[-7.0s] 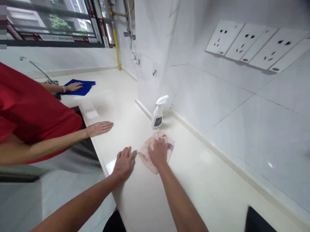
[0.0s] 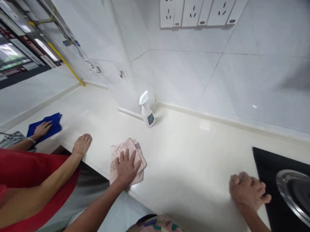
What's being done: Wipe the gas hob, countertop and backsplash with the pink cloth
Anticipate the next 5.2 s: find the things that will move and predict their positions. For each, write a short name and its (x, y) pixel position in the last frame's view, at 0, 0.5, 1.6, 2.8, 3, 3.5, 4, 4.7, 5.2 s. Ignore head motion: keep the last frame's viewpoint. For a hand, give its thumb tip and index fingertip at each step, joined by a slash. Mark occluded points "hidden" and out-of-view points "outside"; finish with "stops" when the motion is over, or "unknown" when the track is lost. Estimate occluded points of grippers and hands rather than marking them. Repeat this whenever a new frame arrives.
pink cloth: (128, 162) (194, 178) (203, 142) (149, 156) (181, 172) (194, 173) (171, 178) outside (197, 181)
left hand: (139, 160)/(135, 151) (207, 201)/(208, 180) (218, 153)/(216, 141) (159, 159)/(155, 149) (193, 185)/(190, 167) (152, 160)/(152, 152) (150, 159)/(149, 151) (149, 156)/(148, 150) (147, 155)/(147, 148)
right hand: (237, 176)/(242, 174) (236, 175)/(242, 173) (237, 174)/(242, 173) (239, 177)/(244, 173) (238, 177)/(243, 173) (238, 177)/(242, 172) (154, 196)/(154, 180) outside/(255, 230) (190, 188)/(189, 171)

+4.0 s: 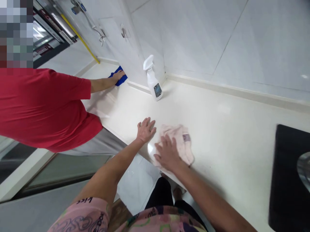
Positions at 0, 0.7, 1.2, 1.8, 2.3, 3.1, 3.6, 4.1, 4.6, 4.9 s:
pink cloth: (173, 147) (254, 204) (198, 152) (250, 122) (232, 201) (235, 123) (167, 145) (242, 154) (278, 137) (263, 148)
left hand: (154, 128)/(154, 121) (153, 125)/(153, 120) (152, 124)/(152, 119) (151, 124)/(152, 119) (152, 124)/(153, 118) (152, 126)/(153, 121) (150, 125)/(152, 120) (150, 124)/(152, 119) (151, 123)/(153, 116) (151, 124)/(154, 113)
right hand: (155, 155)/(156, 144) (243, 208)/(247, 194) (188, 153)/(190, 140) (246, 119)/(254, 115) (220, 201)/(230, 191) (226, 114)/(235, 111) (158, 148)/(160, 136) (252, 147)/(252, 143) (279, 131)/(298, 131) (264, 149)/(281, 147)

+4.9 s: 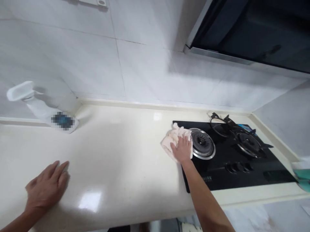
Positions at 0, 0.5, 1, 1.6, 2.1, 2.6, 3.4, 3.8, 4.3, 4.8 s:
pink cloth: (176, 142) (219, 171) (163, 184) (185, 205) (162, 192) (141, 181) (143, 168) (153, 146) (161, 126) (103, 154)
left hand: (65, 174)/(68, 157) (66, 171)/(67, 162) (66, 171)/(68, 161) (65, 171)/(68, 162) (64, 175)/(68, 165) (65, 181)/(70, 168) (62, 183)/(69, 170) (62, 179)/(68, 168) (66, 177)/(69, 168) (64, 178)/(70, 168)
right hand: (173, 143)/(180, 137) (215, 169)/(220, 163) (159, 191)/(164, 180) (188, 213)/(188, 204) unknown

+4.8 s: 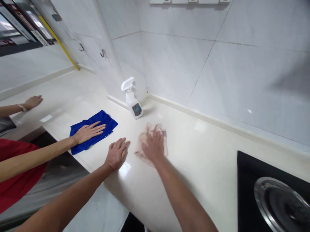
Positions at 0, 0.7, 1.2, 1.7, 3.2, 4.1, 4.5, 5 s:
pink cloth: (152, 144) (219, 167) (157, 200) (215, 216) (148, 188) (121, 179) (106, 150) (169, 196)
left hand: (126, 149)/(129, 142) (126, 147)/(130, 141) (127, 147)/(130, 141) (128, 148)/(131, 141) (131, 154)/(134, 145) (127, 191)/(128, 173) (115, 149)/(112, 140) (174, 227)/(183, 203)
right hand: (143, 144)/(149, 135) (216, 163)/(223, 158) (145, 206)/(151, 186) (209, 215)/(216, 201) (217, 195)/(224, 186) (215, 199)/(223, 187) (214, 196)/(223, 189) (214, 195)/(222, 189)

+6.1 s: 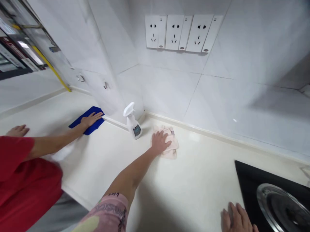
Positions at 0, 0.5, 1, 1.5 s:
pink cloth: (165, 142) (118, 176) (120, 171) (179, 158)
left hand: (170, 141)/(167, 134) (121, 174)/(120, 165) (127, 166)/(124, 159) (189, 163)/(185, 152)

